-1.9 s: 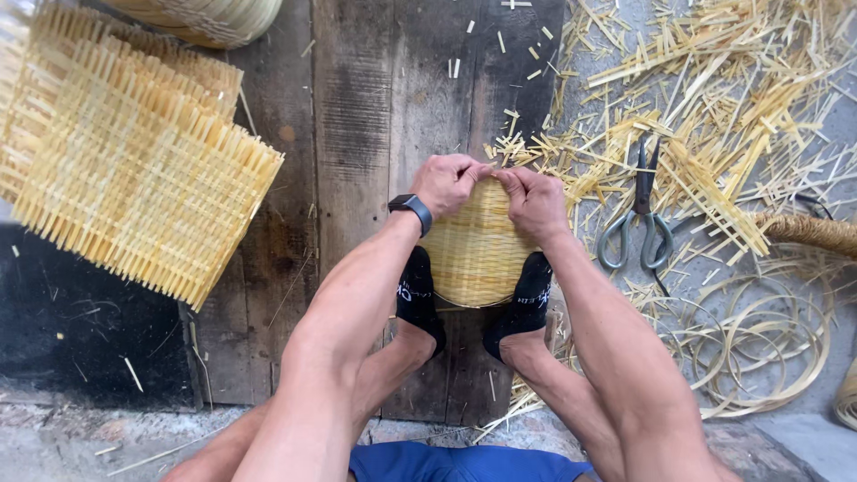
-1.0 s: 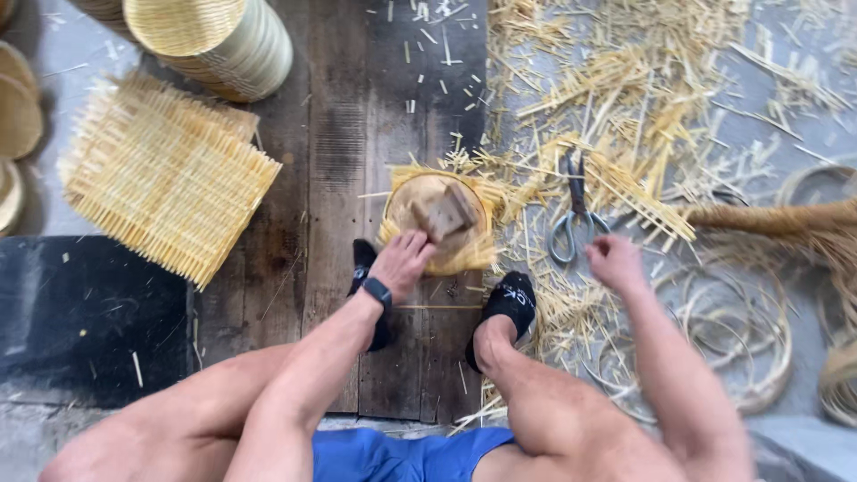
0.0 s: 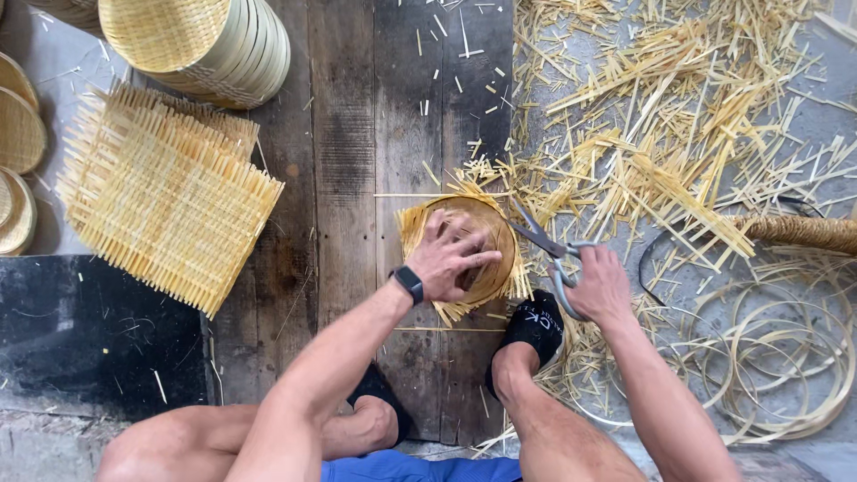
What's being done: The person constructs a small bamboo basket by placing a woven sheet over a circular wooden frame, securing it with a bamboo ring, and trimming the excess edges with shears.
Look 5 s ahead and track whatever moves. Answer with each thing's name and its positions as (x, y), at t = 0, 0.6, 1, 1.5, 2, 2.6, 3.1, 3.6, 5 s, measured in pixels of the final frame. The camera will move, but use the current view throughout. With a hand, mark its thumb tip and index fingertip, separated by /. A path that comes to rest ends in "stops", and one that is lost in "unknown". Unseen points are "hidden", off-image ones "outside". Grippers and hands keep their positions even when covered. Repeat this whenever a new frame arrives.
metal shears with grey loop handles: (557, 254) (547, 235) (551, 229) (545, 230) (555, 234) (539, 214) (537, 225) stops
left hand: (470, 295)/(498, 252) (487, 277)/(465, 208) (482, 285)/(480, 214) (487, 276)/(495, 223) (477, 268)/(494, 222) (464, 271)/(501, 241) (499, 276)/(501, 225) (479, 288)/(502, 256) (479, 277)/(497, 239)
right hand: (553, 271)/(582, 251) (565, 242)/(580, 239) (559, 236)/(578, 235) (574, 238)/(581, 235) (570, 238)/(584, 237) (550, 232)/(571, 214) (553, 233)/(571, 222) (561, 232)/(569, 225) (561, 229)/(569, 231)

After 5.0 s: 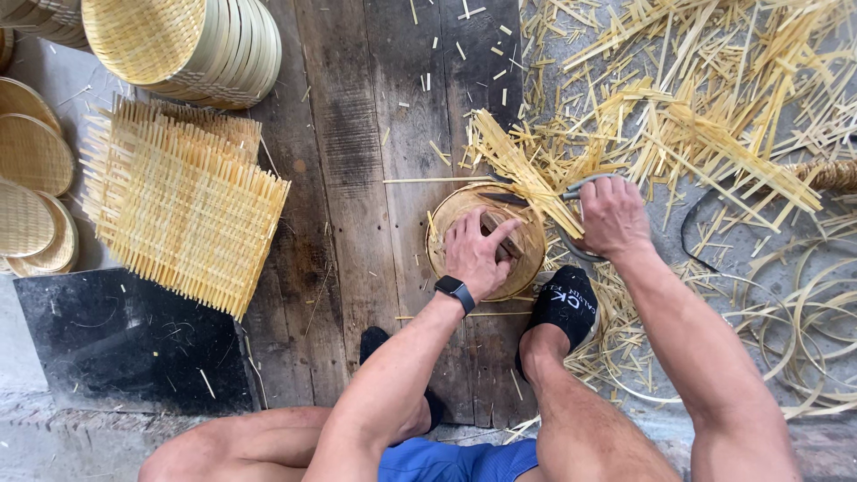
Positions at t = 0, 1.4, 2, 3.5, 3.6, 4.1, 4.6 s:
metal shears with grey loop handles: (565, 204) (575, 216) (585, 219) (647, 167) stops
left hand: (502, 263)/(517, 221) (517, 274)/(485, 219) (496, 284)/(515, 231) (505, 196)/(495, 190) (478, 187)/(472, 186) (434, 237)/(429, 234) (451, 270)/(459, 268)
right hand: (591, 201)/(601, 202) (590, 225)/(612, 213) (611, 217)/(623, 217) (542, 236)/(548, 235) (542, 244)/(550, 241) (540, 257)/(544, 255) (524, 268)/(521, 271)

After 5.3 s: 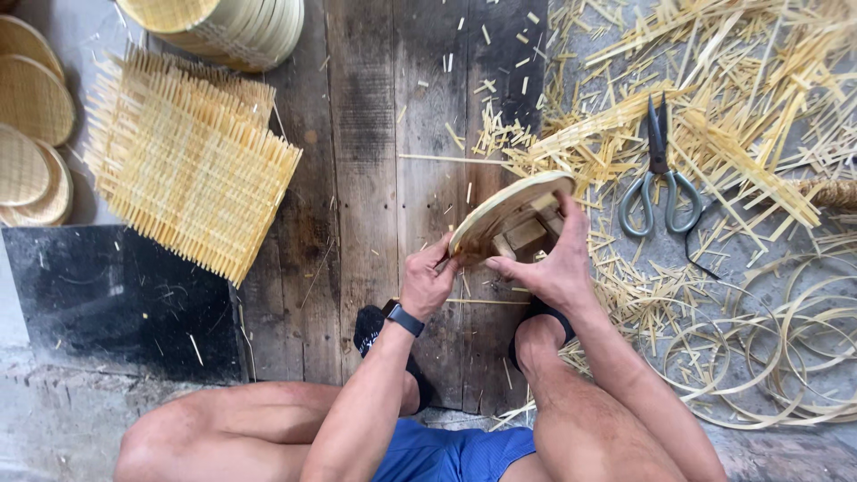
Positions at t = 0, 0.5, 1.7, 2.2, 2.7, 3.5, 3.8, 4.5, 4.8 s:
round wooden mold with block handle: (520, 225) (495, 235) (613, 234) (534, 232) (481, 200) (478, 200) (478, 200) hidden hidden
round woven bamboo basket: (509, 205) (493, 219) (434, 164) hidden hidden hidden hidden hidden hidden
square woven bamboo sheet: (197, 173) (197, 173) (197, 173) (197, 173) (179, 167) (138, 167) (4, 179) (455, 191) (487, 209)
left hand: (458, 256)/(457, 232) (453, 204)/(456, 197) (411, 212)/(416, 208) (501, 210)/(510, 218) (288, 202)/(233, 162) (200, 194)/(200, 194) outside (441, 275)/(454, 271) (456, 257)/(442, 227)
right hand: (497, 265)/(568, 194) (479, 272)/(514, 210) (606, 267)/(662, 231) (577, 241)/(567, 198) (535, 229)/(527, 227) (549, 239)/(540, 238) (551, 243)/(543, 241) (588, 221)/(552, 215) (536, 216)/(541, 204)

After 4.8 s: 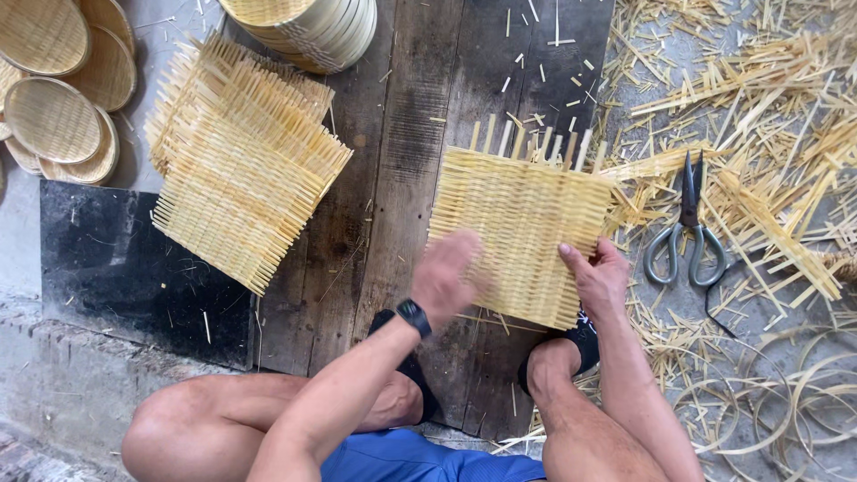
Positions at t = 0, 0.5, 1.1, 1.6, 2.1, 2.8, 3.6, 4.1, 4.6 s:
square woven bamboo sheet: (520, 233) (511, 225) (512, 219) (508, 207) (507, 203) (536, 211) stops
thin bamboo ring: hidden hidden hidden hidden (797, 399) (672, 324) (557, 298) (540, 240) (521, 222)
left hand: (481, 274)/(473, 244) (449, 224)/(441, 214) (484, 287)/(527, 241) (498, 287)/(532, 241) (502, 289)/(537, 238) (536, 231)/(565, 216) (467, 204)/(453, 237) (449, 202)/(460, 225) (463, 215)/(461, 199)
right hand: (563, 248)/(569, 238) (560, 236)/(575, 231) (561, 234)/(581, 231) (603, 238)/(624, 230) (782, 348)/(800, 347) outside (728, 276)/(710, 329) (666, 237)/(647, 256) (582, 229)/(592, 220)

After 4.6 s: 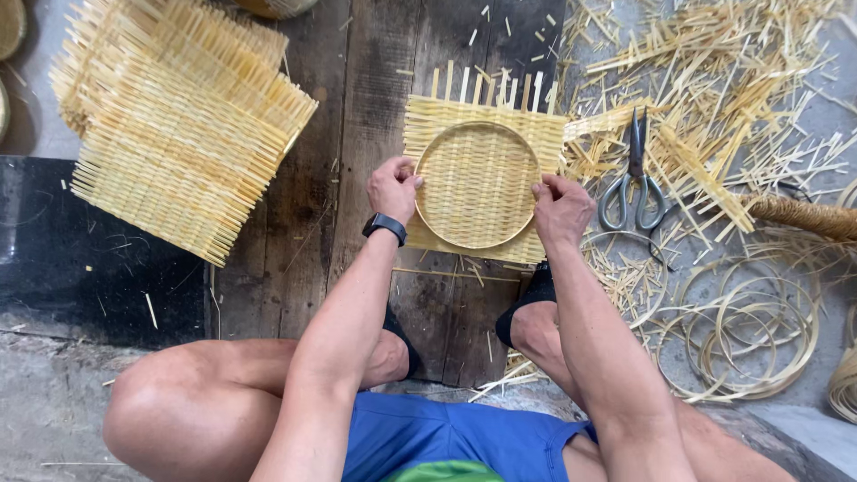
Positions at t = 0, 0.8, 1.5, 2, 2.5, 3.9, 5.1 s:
metal shears with grey loop handles: (635, 174) (635, 174) (635, 174) (635, 174) (635, 174) (635, 174) (599, 226)
round wooden mold with block handle: hidden hidden hidden hidden hidden (501, 204) (463, 205)
square woven bamboo sheet: (482, 177) (482, 177) (482, 177) (491, 182) (485, 179) (484, 184) (449, 213)
thin bamboo ring: (478, 185) (481, 184) (477, 180) (484, 178) (481, 174) hidden (463, 205)
left hand: (417, 180)/(414, 164) (420, 180)/(412, 175) (421, 177)/(412, 166) (488, 122)/(487, 117) (485, 113)/(487, 114) (502, 205)/(511, 182) (481, 230)/(482, 197)
right hand: (537, 187)/(545, 179) (541, 177)/(549, 176) (537, 176)/(545, 174) (436, 236)/(444, 186) (439, 227)/(444, 181) (674, 254)/(674, 249) (578, 249)/(591, 248)

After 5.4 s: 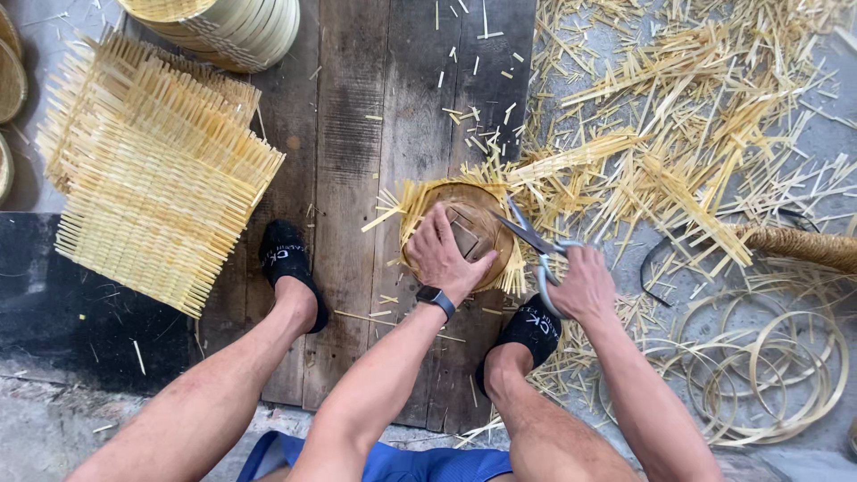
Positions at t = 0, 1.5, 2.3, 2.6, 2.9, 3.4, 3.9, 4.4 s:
metal shears with grey loop handles: (546, 250) (559, 229) (563, 234) (549, 224) (542, 225) (555, 241) (554, 231) (557, 232)
round wooden mold with block handle: (459, 236) (486, 244) (480, 251) (475, 254) (478, 242) stops
square woven bamboo sheet: (459, 238) (483, 242) (480, 250) stops
thin bamboo ring: (459, 237) (484, 244) (480, 251) stops
left hand: (496, 254)/(435, 200) (503, 286)/(486, 213) (457, 276)/(514, 244) (449, 285)/(516, 260) (498, 266)/(455, 206) (484, 279)/(491, 210) (480, 297)/(489, 208) (467, 277)/(501, 224)
right hand: (536, 269)/(568, 252) (579, 236)/(590, 234) (579, 241)/(590, 238) (566, 225)/(576, 222) (572, 234)/(580, 221) (569, 235)/(583, 230) (570, 235)/(580, 232) (580, 239)/(585, 233)

